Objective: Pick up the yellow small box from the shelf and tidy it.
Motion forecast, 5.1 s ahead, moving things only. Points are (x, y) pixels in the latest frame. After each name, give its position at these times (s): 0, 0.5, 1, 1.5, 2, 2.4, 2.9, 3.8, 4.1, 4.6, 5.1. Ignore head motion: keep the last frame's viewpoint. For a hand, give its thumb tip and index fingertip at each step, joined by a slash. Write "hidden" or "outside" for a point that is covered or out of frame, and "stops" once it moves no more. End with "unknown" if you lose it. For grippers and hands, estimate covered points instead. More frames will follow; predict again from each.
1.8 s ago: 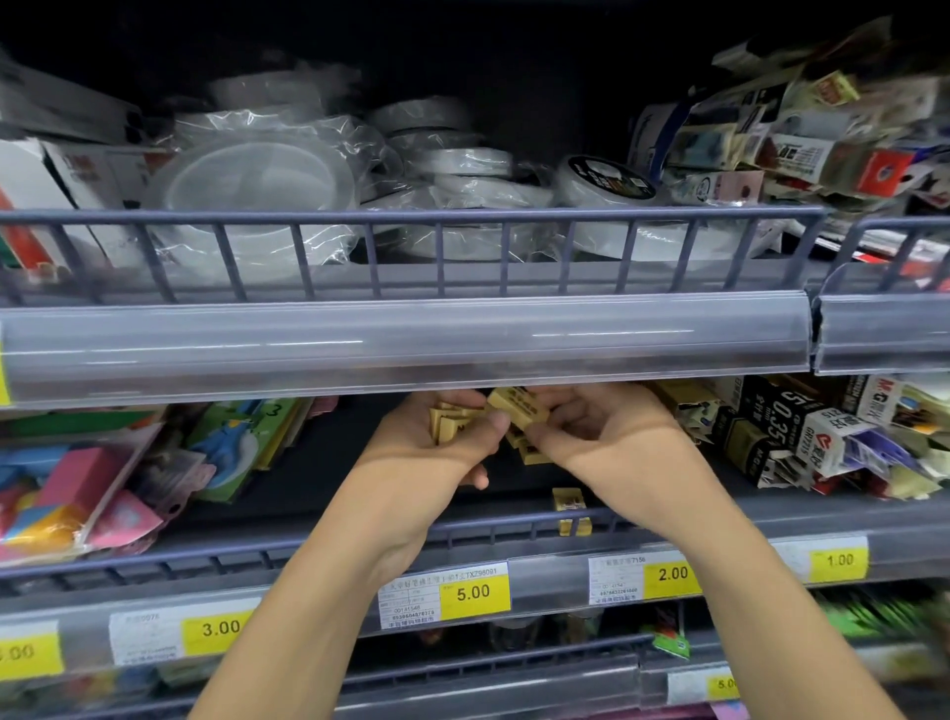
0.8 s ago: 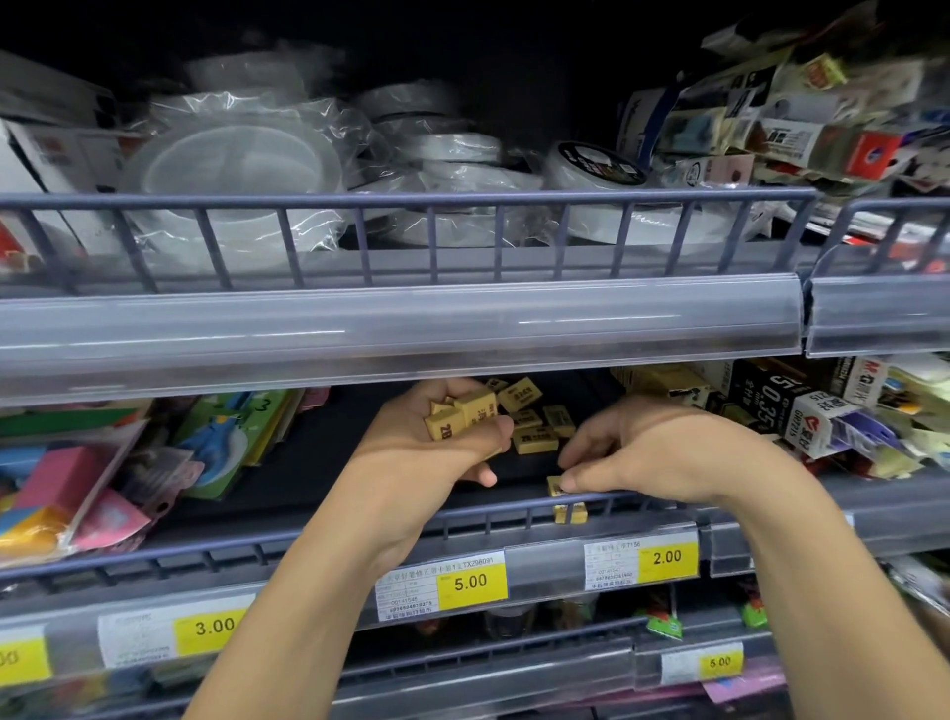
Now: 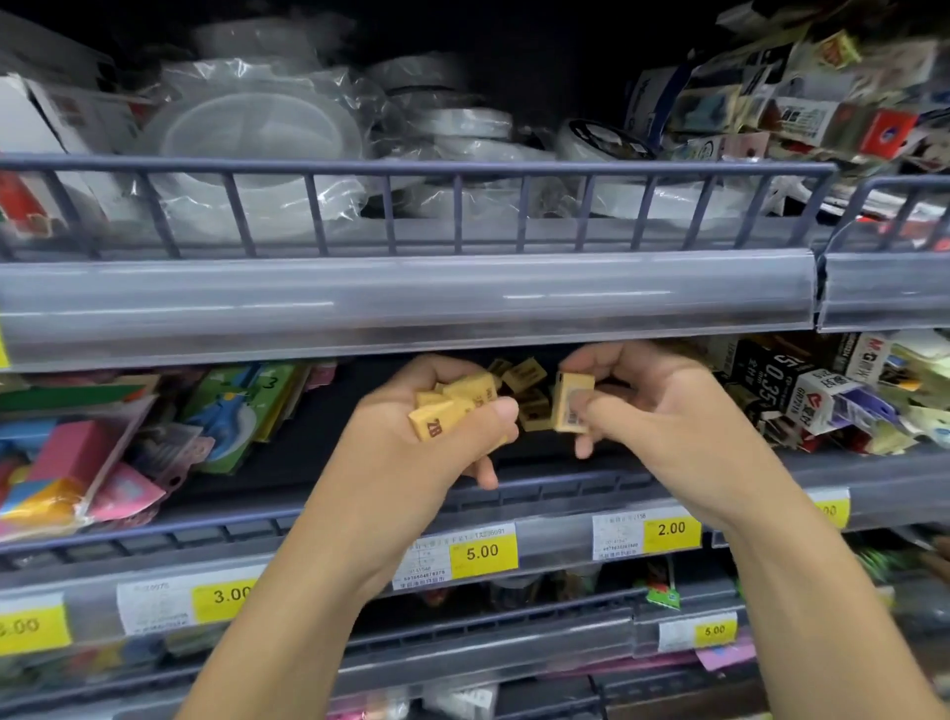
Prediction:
bunch of small yellow erasers: (451, 407) outside outside outside hidden hidden hidden outside outside outside outside
small yellow 2B eraser: (573, 402) outside outside outside outside outside outside outside outside outside outside
left hand: (511, 406)/(497, 385) outside/(439, 712) outside outside unknown
right hand: (574, 397)/(563, 375) outside/(538, 715) outside outside outside outside outside outside outside outside outside

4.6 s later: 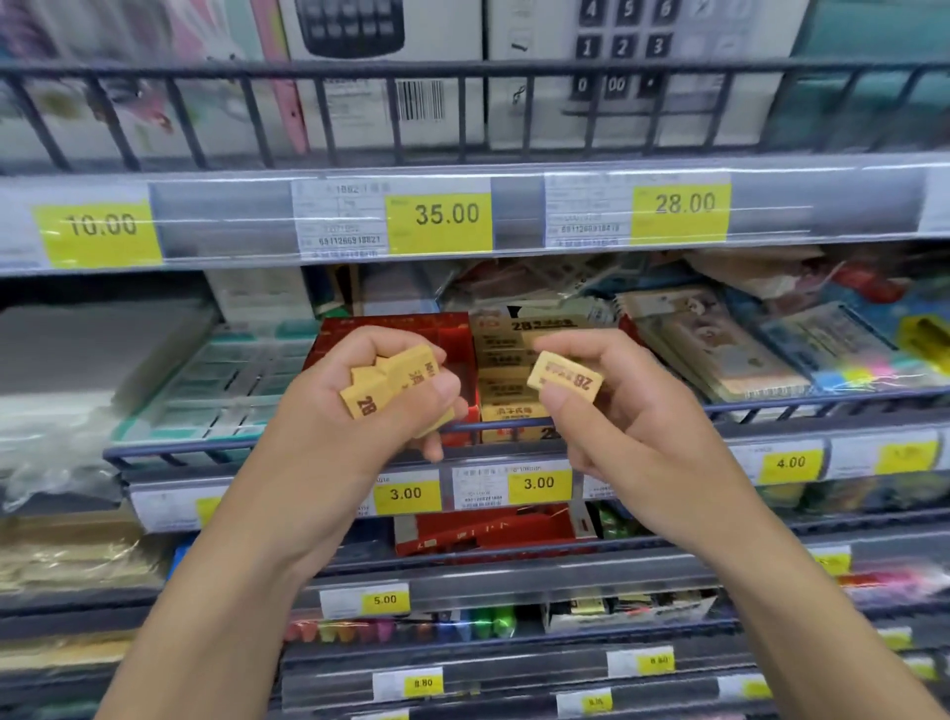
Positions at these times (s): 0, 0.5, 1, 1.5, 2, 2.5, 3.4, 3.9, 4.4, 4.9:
bunch of small yellow erasers: (390, 382) (396, 347) (420, 325) (419, 327) (420, 330) (434, 339) (421, 338) (388, 339) (392, 350) (422, 354)
small yellow 2B eraser: (564, 379) (601, 330) (608, 319) (599, 352) (601, 377) hidden hidden hidden hidden hidden
small yellow 2B eraser: hidden hidden hidden hidden hidden hidden (507, 340) (538, 316) (510, 369) hidden
left hand: (449, 382)/(439, 364) (450, 350)/(440, 334) (474, 332)/(464, 314) (473, 336)/(460, 314) (469, 334)/(459, 314) (499, 337)/(485, 330) (487, 324)/(481, 325) (441, 341)/(432, 319) (428, 355)/(430, 340) (492, 330)/(504, 362)
right hand: (551, 389)/(532, 349) (583, 338)/(576, 301) (576, 334)/(581, 321) (587, 363)/(586, 346) (585, 380)/(573, 364) (559, 361)/(535, 325) (511, 354)/(502, 303) (542, 335)/(533, 308) (505, 386)/(492, 366) (464, 382)/(442, 327)

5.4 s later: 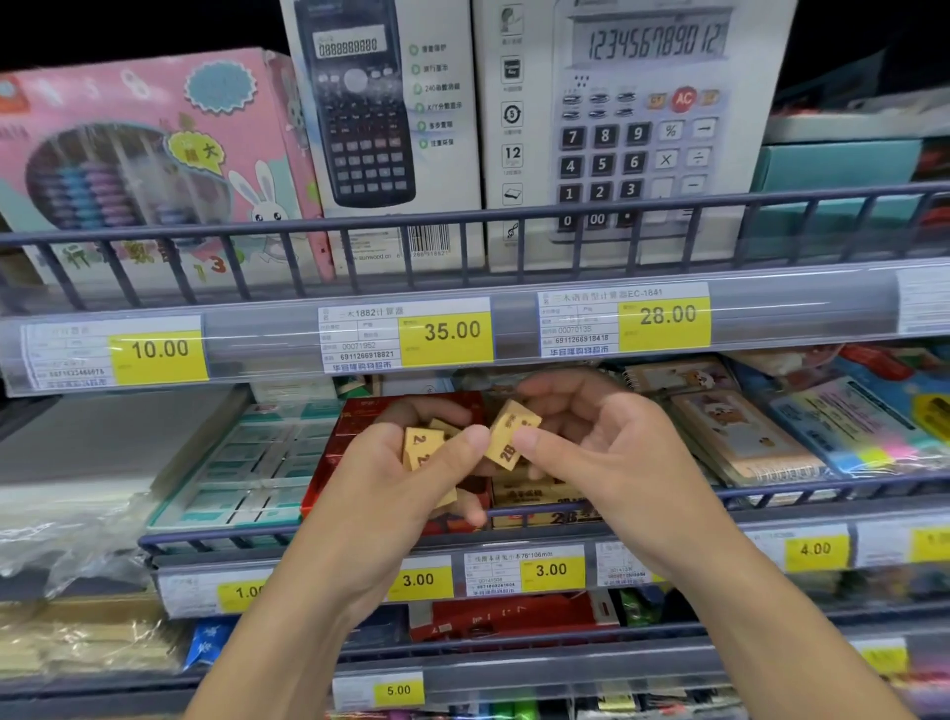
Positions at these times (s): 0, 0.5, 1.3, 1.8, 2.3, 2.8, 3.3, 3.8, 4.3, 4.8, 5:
bunch of small yellow erasers: (427, 450) (451, 456) (434, 426) (432, 426) (452, 425) (451, 423) (435, 424) (419, 424) (435, 423) (453, 431) (470, 451)
small yellow 2B eraser: (512, 434) (520, 447) (578, 398) (554, 421) hidden hidden hidden (552, 424) hidden hidden hidden
small yellow 2B eraser: hidden hidden hidden hidden hidden hidden (504, 424) (587, 405) (561, 440) hidden hidden
left hand: (486, 432)/(484, 429) (515, 443)/(508, 442) (493, 413)/(482, 417) (471, 367)/(478, 402) (490, 366)/(484, 419) (508, 402)/(541, 406) (475, 415)/(486, 437) (432, 433)/(451, 421) (451, 426)/(448, 415) (474, 420)/(485, 448) (497, 428)/(510, 442)
right hand: (519, 438)/(516, 403) (530, 431)/(518, 412) (578, 402)/(578, 395) (557, 413)/(550, 410) (485, 461)/(484, 420) (478, 458)/(469, 417) (508, 437)/(490, 408) (587, 412)/(574, 383) (562, 430)/(547, 420) (521, 432)/(503, 397) (494, 466)/(473, 422)

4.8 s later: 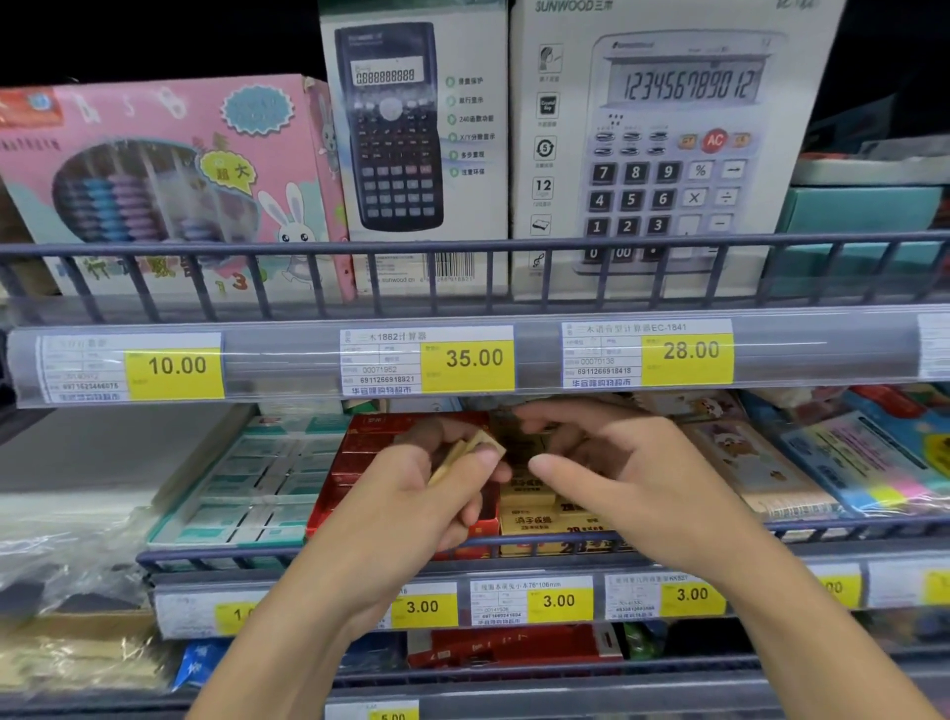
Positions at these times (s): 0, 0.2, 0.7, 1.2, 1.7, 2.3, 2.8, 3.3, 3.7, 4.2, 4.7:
bunch of small yellow erasers: (465, 456) (483, 478) (467, 477) (468, 466) hidden hidden hidden hidden hidden hidden hidden
small yellow 2B eraser: hidden hidden (523, 470) (524, 442) (586, 464) (577, 486) (577, 486) (577, 486) hidden hidden hidden
small yellow 2B eraser: hidden hidden hidden hidden (448, 447) (476, 446) (519, 450) (604, 449) (580, 495) (578, 506) hidden
left hand: (487, 446)/(497, 474) (511, 455)/(522, 469) (533, 446)/(528, 469) (522, 453)/(530, 459) (463, 444)/(473, 432) (474, 454)/(488, 421) (515, 480)/(502, 433) (539, 527)/(531, 495) (525, 529)/(522, 514) (506, 528)/(511, 502) outside
right hand: (536, 461)/(518, 424) (508, 495)/(487, 449) (535, 463)/(521, 430) (524, 474)/(515, 419) (596, 471)/(559, 439) (576, 478)/(553, 472) (530, 475)/(516, 444) (610, 461)/(595, 434) (579, 497)/(562, 470) (577, 481)/(561, 452) outside

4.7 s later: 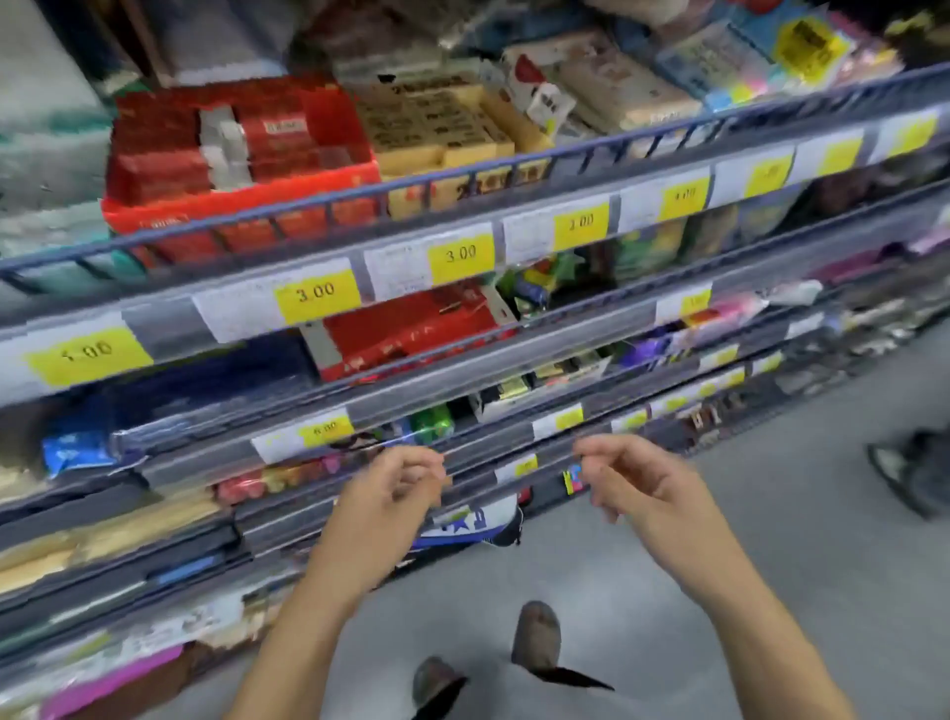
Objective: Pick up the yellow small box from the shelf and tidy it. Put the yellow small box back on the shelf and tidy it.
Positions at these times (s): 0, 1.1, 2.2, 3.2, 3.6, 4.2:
left hand: (441, 473)/(449, 467) (695, 575)/(700, 577) (915, 301)/(928, 290) outside/(943, 84) outside outside
right hand: (584, 464)/(576, 454) (894, 614)/(884, 601) outside outside outside outside

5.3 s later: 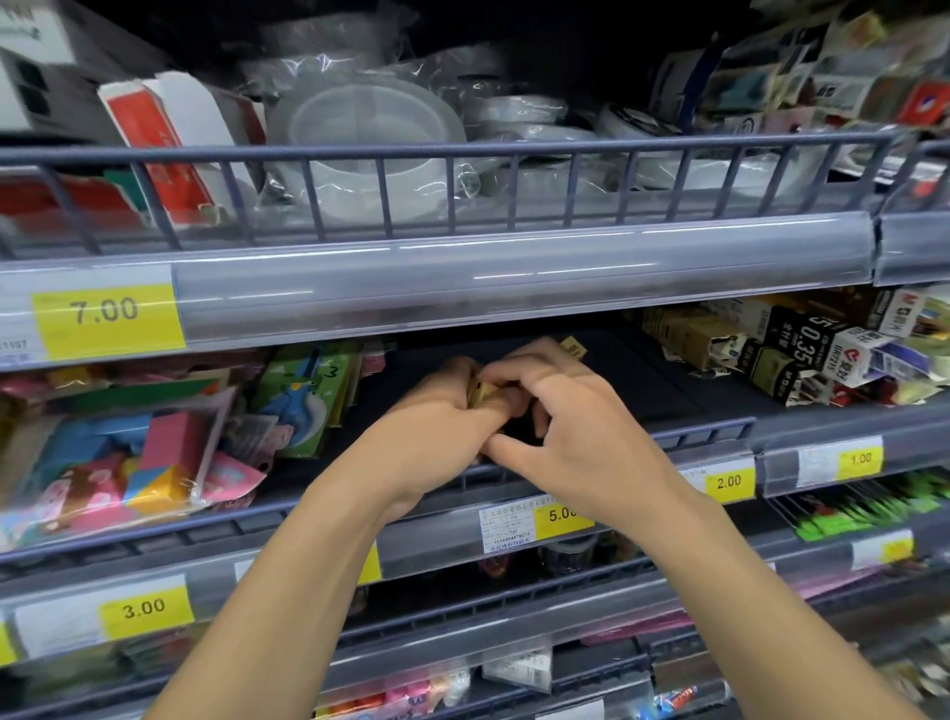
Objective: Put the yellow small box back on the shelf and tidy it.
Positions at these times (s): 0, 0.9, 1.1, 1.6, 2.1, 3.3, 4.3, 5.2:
small yellow 2B eraser: hidden (567, 373) (546, 369) (461, 384) hidden hidden hidden hidden
small yellow 2B eraser: (537, 354) (537, 354) (537, 354) (538, 353) (539, 352) (489, 374) hidden hidden
small yellow 2B eraser: (572, 349) (572, 349) (572, 349) (572, 349) (572, 349) hidden (562, 366) (539, 483)
bunch of small yellow erasers: (475, 392) (455, 386) (449, 382) (455, 387) (456, 386) (456, 386) (455, 382) (381, 525)
left hand: (519, 390)/(506, 396) (496, 372)/(491, 381) (505, 364)/(485, 376) (497, 380)/(487, 376) (487, 387)/(484, 386) (485, 364)/(481, 357) (482, 393)/(491, 375) (427, 528)/(440, 498)
right hand: (480, 443)/(472, 380) (559, 385)/(574, 370) (552, 392)/(535, 344) (464, 432)/(450, 366) (534, 368)/(540, 321) (496, 409)/(475, 348) (556, 362)/(546, 344) (529, 500)/(528, 467)

